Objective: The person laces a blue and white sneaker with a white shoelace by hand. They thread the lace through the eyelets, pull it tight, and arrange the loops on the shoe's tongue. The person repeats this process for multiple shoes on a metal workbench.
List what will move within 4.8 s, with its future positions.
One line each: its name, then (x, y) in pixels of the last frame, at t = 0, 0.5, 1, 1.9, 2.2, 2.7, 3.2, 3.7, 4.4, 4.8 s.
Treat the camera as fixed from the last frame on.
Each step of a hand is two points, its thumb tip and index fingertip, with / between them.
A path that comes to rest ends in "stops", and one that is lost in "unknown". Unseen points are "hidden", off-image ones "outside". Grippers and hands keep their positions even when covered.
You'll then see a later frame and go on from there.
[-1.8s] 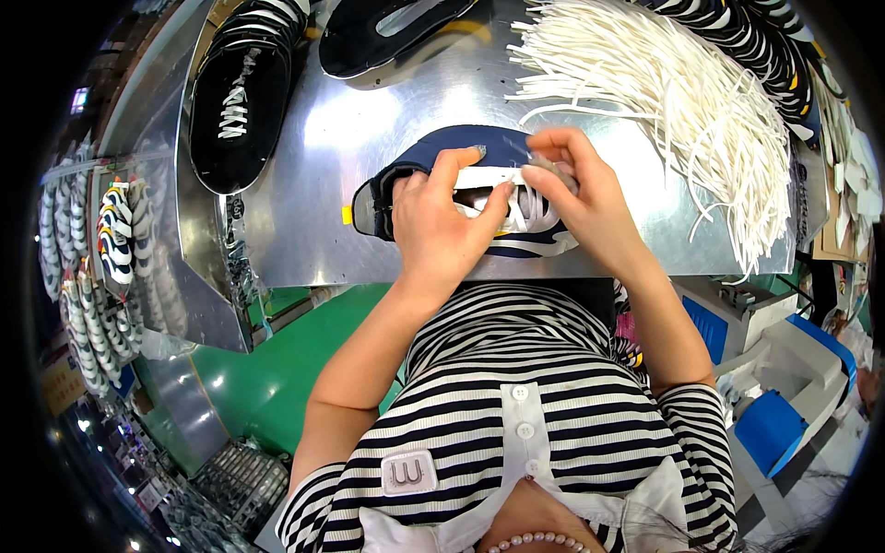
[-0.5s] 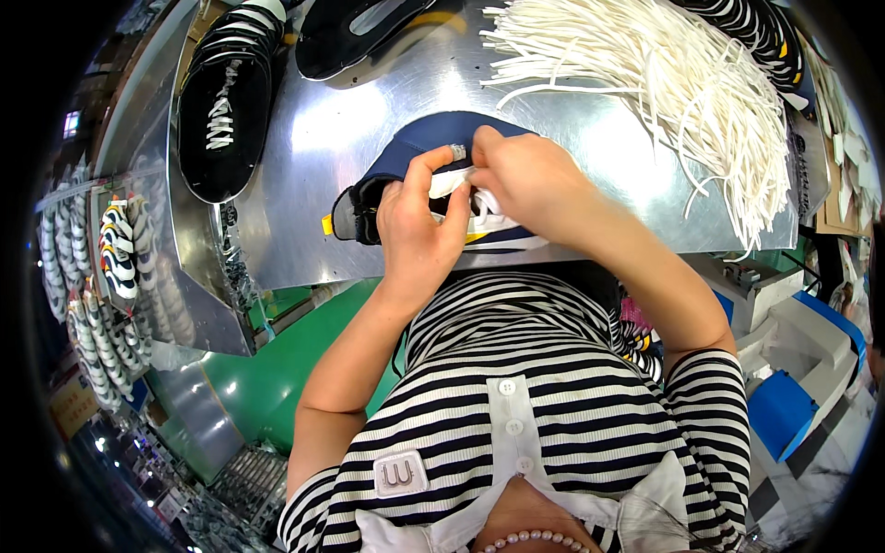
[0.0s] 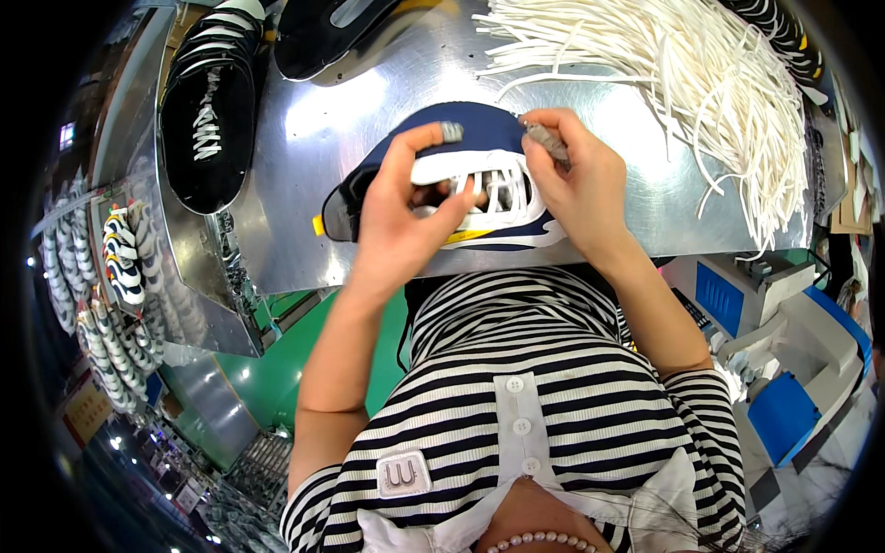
navy and white sneaker upper: (449, 177) (462, 195) (479, 175) (462, 192) (463, 190) (455, 196) (472, 210) (471, 214) (406, 231) (406, 210)
white shoelace: (498, 191) (494, 183) (502, 181) (500, 168) (506, 169) (512, 187) (515, 202) (509, 195) (462, 196) (453, 198)
small lacing awl with wrapped handle: (545, 140) (516, 193) (525, 246) (531, 210) (528, 224) (567, 223) (557, 139) (526, 161) (475, 152) (469, 163)
left hand: (476, 189)/(448, 137) (482, 185)/(462, 140) (464, 175)/(443, 131) (489, 214)/(462, 195) (491, 218)/(470, 194) (489, 235)/(484, 207) (483, 258)/(462, 243) (497, 231)/(467, 201) (357, 233)/(401, 201) (332, 209)/(378, 180)
right hand: (526, 145)/(530, 124) (510, 195)/(492, 177) (512, 246)/(503, 227) (513, 223)/(522, 204) (522, 230)/(533, 225) (557, 214)/(559, 213) (527, 144)/(533, 130) (508, 178)/(515, 168) (451, 162)/(452, 156) (445, 181)/(449, 170)

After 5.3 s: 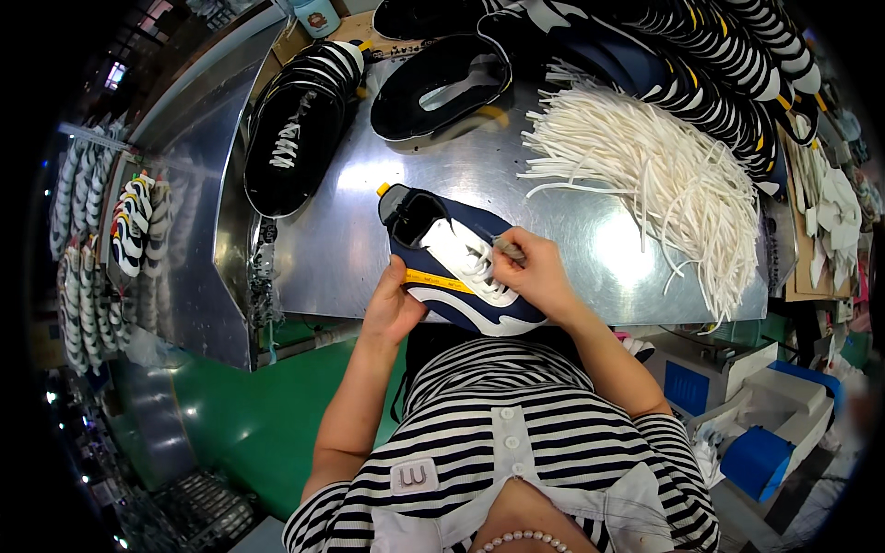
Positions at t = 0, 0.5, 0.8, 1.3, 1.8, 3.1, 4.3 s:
navy and white sneaker upper: (463, 263) (460, 261) (270, 192) (298, 122) stops
navy and white sneaker upper: (441, 87) (441, 87) (441, 87) (441, 87) (388, 230) (431, 233) (440, 240)
white shoelace: (487, 268) (494, 271) (409, 202) (296, 117) stops
white shoelace: hidden hidden hidden (483, 228) (506, 295) (483, 264) (475, 277)
small lacing awl with wrapped handle: (507, 249) (527, 247) (567, 191) (525, 228) (590, 279) (498, 235) (580, 211)
left hand: (386, 255)/(420, 242) (390, 267)/(412, 243) (324, 178)/(311, 169) (379, 111)/(354, 102) (470, 218)/(479, 188) (455, 226)/(468, 228) (450, 226)/(462, 234)
right hand: (494, 257)/(498, 253) (511, 254)/(512, 253) (560, 202)/(561, 188) (509, 246)/(506, 232) (579, 287)/(574, 273) (473, 236)/(474, 238) (541, 227)/(551, 195)

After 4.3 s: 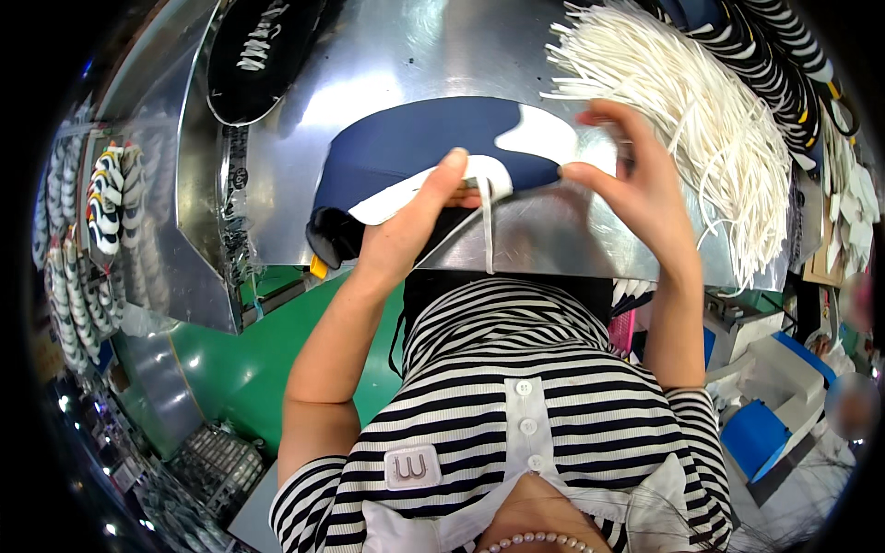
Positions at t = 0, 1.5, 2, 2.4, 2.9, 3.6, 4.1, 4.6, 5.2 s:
navy and white sneaker upper: (440, 173) (477, 177) (484, 167) (489, 168) (464, 158) (477, 164) (486, 161) (501, 165) (512, 164)
white shoelace: (487, 221) (546, 199) (542, 144) (549, 146) (551, 181) (524, 235) (518, 221) (457, 158) (556, 173)
small lacing awl with wrapped handle: (622, 149) (572, 164) (578, 190) (555, 194) (624, 234) (614, 176) (615, 173) (625, 174) (596, 162)
left hand: (454, 158)/(469, 166) (503, 200)/(496, 177) (529, 172)/(502, 178) (526, 182)/(514, 175) (479, 212)/(501, 192) (502, 188)/(497, 190) (470, 160)/(462, 156) (327, 148)/(330, 144) (521, 160)/(516, 142)
right hand: (572, 164)/(585, 125) (539, 167)/(539, 152) (562, 180)/(566, 173) (550, 196)/(561, 194) (606, 232)/(617, 213) (570, 177)/(595, 151) (576, 169)/(593, 153) (601, 168)/(615, 160) (562, 160)/(553, 149)

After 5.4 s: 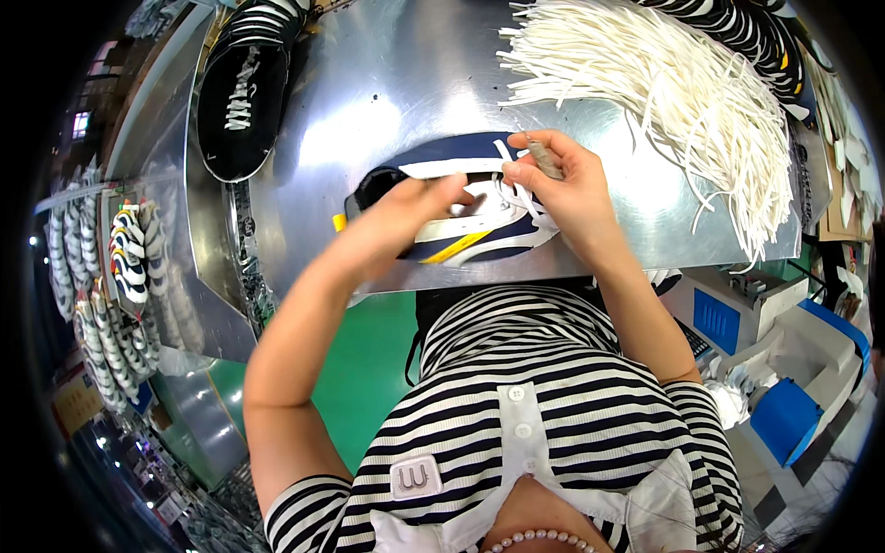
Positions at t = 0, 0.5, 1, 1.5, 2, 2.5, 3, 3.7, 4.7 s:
navy and white sneaker upper: (460, 198) (460, 199) (461, 201) (465, 197) (474, 214) (459, 209) (465, 207) (470, 207) (473, 212)
white shoelace: (514, 187) (505, 197) (520, 218) (528, 224) (500, 236) (498, 214) (356, 216) (494, 208) (510, 231)
small lacing awl with wrapped handle: (543, 158) (525, 184) (542, 192) (554, 158) (525, 153) (499, 149) (520, 146) (527, 241) (549, 258)
left hand: (464, 179)/(465, 192) (488, 188)/(484, 180) (490, 198)/(489, 204) (485, 203)/(484, 212) (440, 259)/(442, 249) (481, 192)/(469, 189) (201, 328)/(175, 265) (484, 240)/(458, 230) (491, 259)/(476, 237)
right hand: (506, 167)/(508, 148) (503, 194)/(514, 169) (519, 196)/(530, 191) (542, 149)/(539, 148) (510, 152)/(520, 142) (504, 156)/(513, 144) (511, 153)/(522, 143) (527, 251)/(529, 228) (539, 242)/(547, 226)

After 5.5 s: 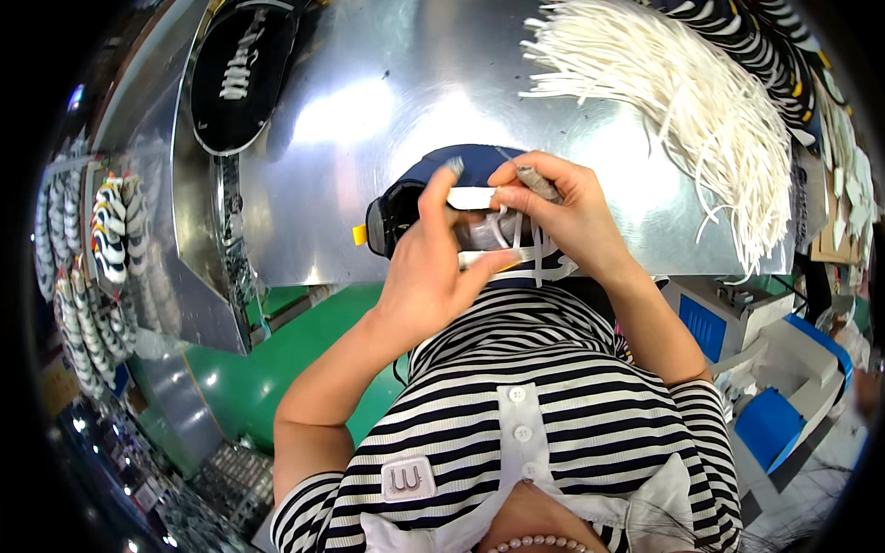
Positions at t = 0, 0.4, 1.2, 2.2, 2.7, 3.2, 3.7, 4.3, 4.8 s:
navy and white sneaker upper: (473, 214) (468, 209) (473, 202) (476, 201) (469, 203) (472, 201) (491, 196) (504, 184) (509, 138)
white shoelace: (512, 228) (508, 227) (515, 229) (515, 217) (523, 225) (503, 215) (537, 213) (537, 188) (554, 157)
small lacing awl with wrapped handle: (535, 181) (535, 202) (545, 217) (536, 191) (536, 197) (566, 198) (595, 201) (574, 239) (594, 198)
left hand: (508, 256)/(453, 174) (481, 210)/(450, 177) (483, 212)/(457, 170) (492, 211)/(455, 160) (488, 208)/(461, 185) (489, 219)/(479, 186) (491, 192)/(468, 161) (528, 232)/(521, 204) (535, 212)/(529, 189)
right hand: (501, 193)/(496, 185) (526, 205)/(530, 190) (526, 222)/(533, 211) (500, 197)/(504, 186) (521, 196)/(519, 187) (512, 214)/(520, 206) (579, 204)/(583, 184) (548, 239)/(563, 227) (567, 199)/(566, 203)

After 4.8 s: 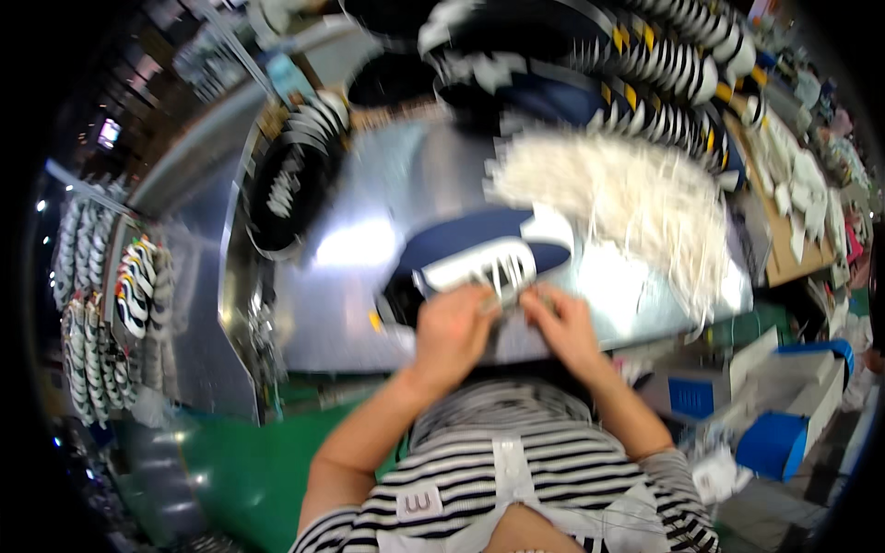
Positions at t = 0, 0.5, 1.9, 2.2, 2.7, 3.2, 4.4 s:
navy and white sneaker upper: (474, 263) (469, 288) (467, 289) (466, 295) (460, 295) (461, 303) (449, 308)
white shoelace: (503, 272) (498, 308) (505, 280) (493, 296) (476, 319) (485, 298) (479, 316)
small lacing awl with wrapped handle: (542, 300) hidden (526, 316) (506, 313) (469, 308) (523, 235) (502, 300)
left hand: (495, 311)/(488, 294) (479, 312)/(474, 295) (491, 312)/(475, 300) (492, 326)/(483, 315) (474, 335)/(474, 329) (475, 337)/(474, 326) (461, 309)/(443, 285)
right hand: (521, 303)/(523, 308) (509, 367)/(504, 358) (518, 319)/(524, 315) (497, 315)/(510, 307) (489, 314)/(477, 303) (503, 249)/(497, 236) (492, 304)/(497, 296)

